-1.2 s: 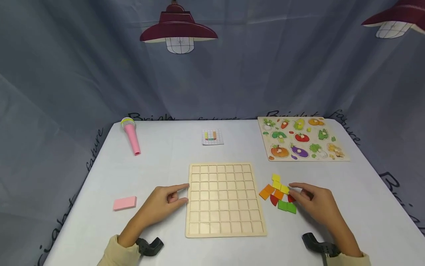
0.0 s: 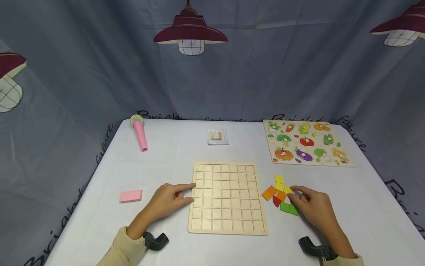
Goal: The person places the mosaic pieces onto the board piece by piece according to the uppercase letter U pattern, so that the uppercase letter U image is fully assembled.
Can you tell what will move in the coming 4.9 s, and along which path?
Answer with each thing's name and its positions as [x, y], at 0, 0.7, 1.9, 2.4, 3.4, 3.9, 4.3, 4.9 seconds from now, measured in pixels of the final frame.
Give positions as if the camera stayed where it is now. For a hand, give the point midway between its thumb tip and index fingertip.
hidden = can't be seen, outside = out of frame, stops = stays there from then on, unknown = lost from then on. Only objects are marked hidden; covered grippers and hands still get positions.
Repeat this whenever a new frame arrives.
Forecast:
yellow square tile: [288, 190] [287, 190] [260, 186] [244, 180] [219, 177] [209, 174] stops
right hand: [294, 193] [293, 193] [266, 189] [250, 184] [225, 179] [215, 176] stops

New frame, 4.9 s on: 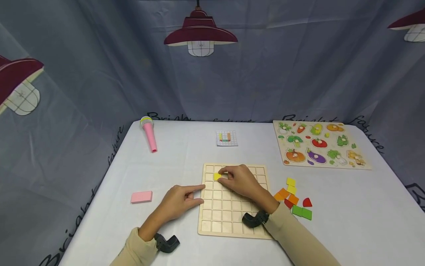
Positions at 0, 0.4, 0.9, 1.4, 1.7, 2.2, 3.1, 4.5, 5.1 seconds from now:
yellow square tile: [291, 182] [291, 182] [291, 182] [291, 182] [291, 182] [291, 182] [292, 181] [288, 179] [279, 178]
right hand: [222, 177] [222, 177] [233, 168] [271, 173] [291, 182] [300, 185] [300, 184] [296, 182] [287, 182]

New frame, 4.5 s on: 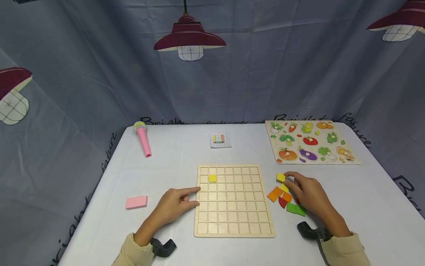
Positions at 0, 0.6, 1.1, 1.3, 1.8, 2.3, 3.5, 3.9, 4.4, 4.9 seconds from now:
yellow square tile: [281, 177] [272, 176] [257, 170] [253, 172] [241, 176] [230, 181] [214, 186] stops
right hand: [289, 180] [280, 180] [266, 173] [261, 174] [249, 177] [237, 182] [220, 187] [219, 187] [219, 186] [229, 186]

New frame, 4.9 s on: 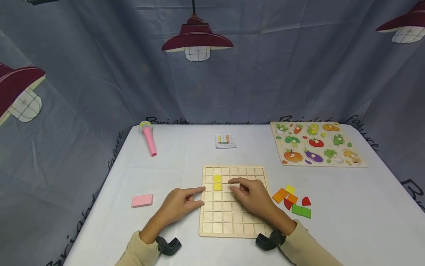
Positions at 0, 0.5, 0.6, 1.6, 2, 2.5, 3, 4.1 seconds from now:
right hand: [234, 187] [261, 190] [273, 190] [300, 193] stops

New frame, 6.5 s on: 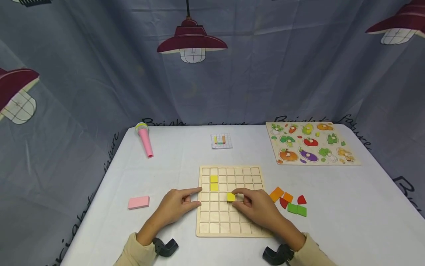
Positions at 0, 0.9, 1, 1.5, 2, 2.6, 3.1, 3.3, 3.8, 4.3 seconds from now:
yellow square tile: [231, 197] [216, 197] stops
right hand: [236, 200] [221, 199] [220, 199] [220, 198] [220, 198] [226, 200] [252, 198] [261, 196] [279, 196] [288, 203]

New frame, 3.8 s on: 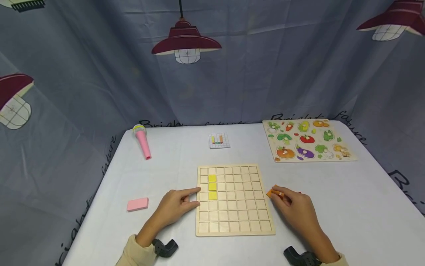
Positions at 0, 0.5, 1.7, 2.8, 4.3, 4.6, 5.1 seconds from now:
red quarter-circle tile: [281, 200] [281, 200] [279, 200] [280, 203] [246, 200] [235, 203] [218, 204]
right hand: [277, 193] [286, 200] [282, 203] [284, 204] [249, 203] [236, 206] [220, 206]

